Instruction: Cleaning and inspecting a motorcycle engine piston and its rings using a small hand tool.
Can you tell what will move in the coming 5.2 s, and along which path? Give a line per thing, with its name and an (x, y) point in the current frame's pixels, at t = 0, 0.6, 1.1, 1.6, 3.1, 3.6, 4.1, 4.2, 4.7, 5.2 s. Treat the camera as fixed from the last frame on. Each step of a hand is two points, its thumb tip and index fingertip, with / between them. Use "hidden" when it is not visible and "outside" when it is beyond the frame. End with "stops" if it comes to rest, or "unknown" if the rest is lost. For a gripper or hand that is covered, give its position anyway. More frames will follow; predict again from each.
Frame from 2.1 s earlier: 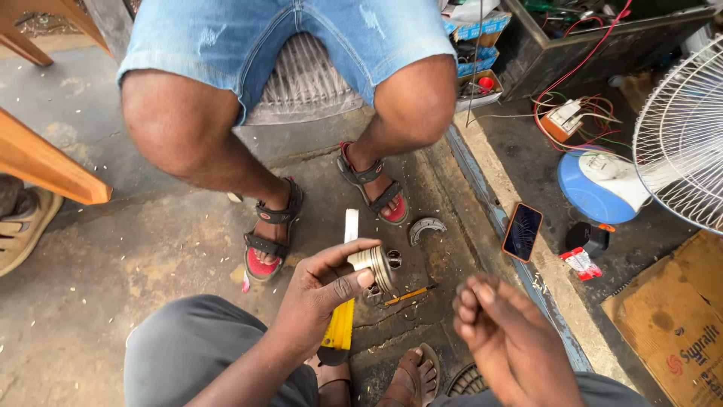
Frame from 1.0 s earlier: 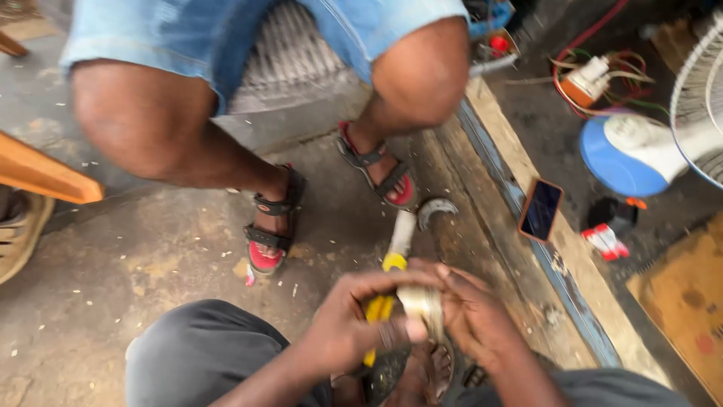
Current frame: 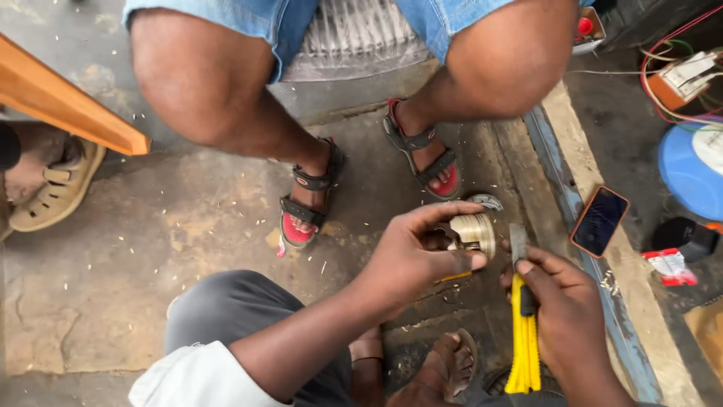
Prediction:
metal engine piston: (471, 237) (476, 242) (486, 247) (475, 235) (465, 235) (464, 227) (464, 224) (471, 235) (471, 230) (477, 239)
yellow utility knife: (523, 311) (527, 304) (529, 297) (524, 302) hidden hidden hidden hidden hidden hidden
left hand: (479, 262)/(483, 212) (486, 256)/(472, 228) (503, 276)/(482, 227) (495, 261)/(472, 220) (481, 265)/(472, 215) (476, 250)/(466, 211) (477, 245)/(468, 207) (485, 258)/(475, 219) (471, 236)/(467, 206) (476, 244)/(478, 216)
right hand: (521, 264)/(510, 247) (510, 276)/(528, 245) (511, 269)/(527, 235) (508, 274)/(524, 244) (497, 264)/(513, 225) (495, 266)/(510, 231) (497, 264)/(509, 233) stops

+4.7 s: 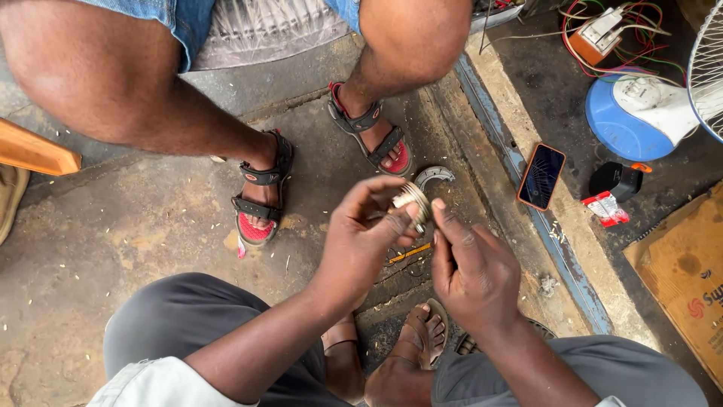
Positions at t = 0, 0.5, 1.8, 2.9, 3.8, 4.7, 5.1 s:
left hand: (411, 211)/(405, 182) (418, 218)/(420, 191) (414, 215)/(409, 182) (420, 224)/(413, 187) (422, 218)/(414, 181) (430, 233)/(416, 186) (427, 233)/(416, 195)

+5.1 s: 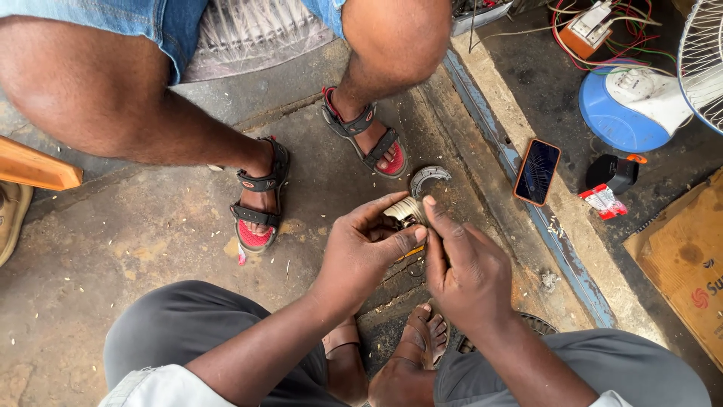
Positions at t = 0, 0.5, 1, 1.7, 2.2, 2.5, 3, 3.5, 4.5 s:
metal engine piston: (404, 214) (390, 196) (390, 190) (401, 204) (399, 209) (402, 211) (401, 211) (391, 203) (400, 207)
yellow utility knife: hidden hidden hidden hidden (466, 257) (461, 258) (464, 254) (526, 240) (457, 260)
left hand: (420, 235)/(408, 197) (398, 213)/(383, 183) (399, 206)/(382, 180) (411, 221)/(396, 185) (407, 224)/(400, 196) (409, 220)/(405, 198) (413, 232)/(403, 195) (401, 223)/(390, 185) (411, 226)/(397, 197)
right hand: (430, 233)/(430, 198) (426, 237)/(425, 203) (429, 235)/(426, 204) (429, 235)/(429, 201) (452, 230)/(461, 196) (444, 233)/(451, 198) (445, 229)/(453, 193) (533, 198)/(551, 169) (446, 232)/(454, 197)

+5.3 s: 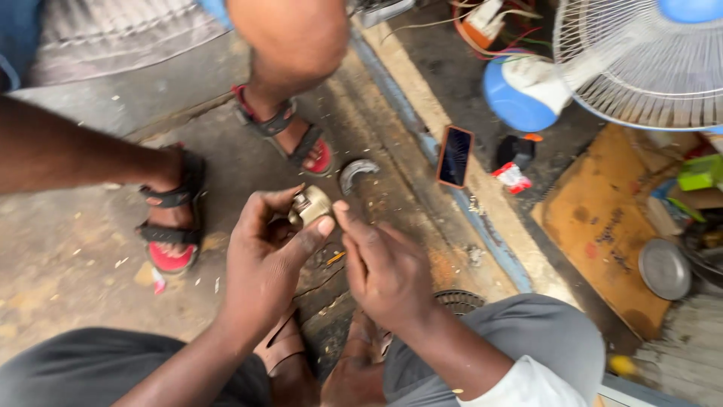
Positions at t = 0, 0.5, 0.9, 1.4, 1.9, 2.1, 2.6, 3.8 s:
metal engine piston: (311, 207) (298, 209) (292, 202) (298, 209) (297, 209) (304, 212) (303, 210) (316, 212)
left hand: (326, 225)/(306, 197) (306, 223)/(298, 185) (299, 215)/(295, 181) (307, 223)/(302, 187) (298, 217)/(301, 188) (308, 224)/(309, 192) (309, 222)/(309, 189) (340, 224)/(318, 189)
right hand: (349, 236)/(346, 199) (347, 243)/(345, 201) (350, 243)/(350, 195) (340, 249)/(339, 194) (340, 252)/(342, 194) (342, 245)/(352, 194) (342, 242)/(348, 187) (359, 226)/(346, 195)

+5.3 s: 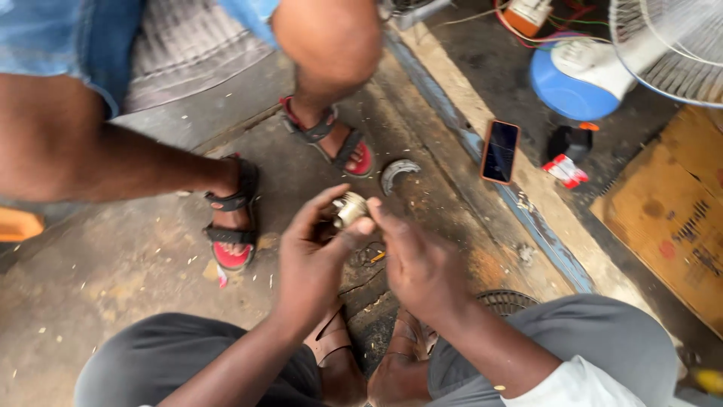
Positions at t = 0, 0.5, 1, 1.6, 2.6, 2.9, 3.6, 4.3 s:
metal engine piston: (350, 210) (358, 213) (362, 215) (361, 213) (356, 212) (350, 208) (368, 213) (372, 219)
left hand: (370, 227)/(352, 187) (364, 223)/(355, 186) (365, 222)/(359, 186) (373, 233)/(359, 189) (373, 230)/(357, 192) (367, 227)/(352, 188) (380, 231)/(365, 192) (389, 244)/(358, 190)
right hand: (389, 233)/(384, 200) (388, 237)/(379, 199) (386, 235)/(381, 199) (387, 232)/(382, 197) (390, 235)/(381, 203) (393, 239)/(382, 206) (398, 231)/(391, 200) (404, 221)/(397, 188)

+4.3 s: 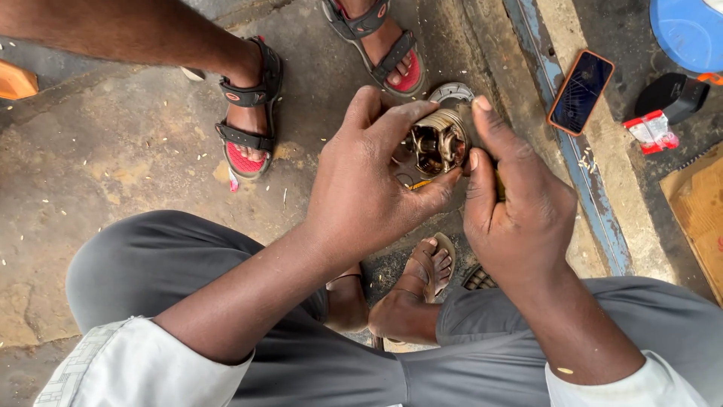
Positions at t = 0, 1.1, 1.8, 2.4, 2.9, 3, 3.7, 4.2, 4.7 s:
metal engine piston: (437, 141) (436, 145) (422, 128) (432, 117) (433, 128) (432, 128) (429, 119) (424, 115) (421, 108)
yellow utility knife: (497, 184) hidden hidden hidden (482, 198) (484, 200) (475, 190) (468, 182) (462, 163)
left hand: (452, 175)/(427, 100) (447, 169)/(440, 99) (446, 164)/(418, 102) (454, 148)/(423, 94) (452, 164)/(434, 89) (447, 162)/(431, 87) (457, 150)/(426, 97) (459, 147)/(423, 102) (450, 137)/(414, 106)
right hand: (477, 149)/(485, 103) (476, 151)/(466, 135) (464, 164)/(469, 109) (479, 153)/(486, 106) (471, 147)/(481, 102) (470, 149)/(478, 102) (473, 154)/(479, 100) (472, 154)/(479, 103) (464, 155)/(475, 111)

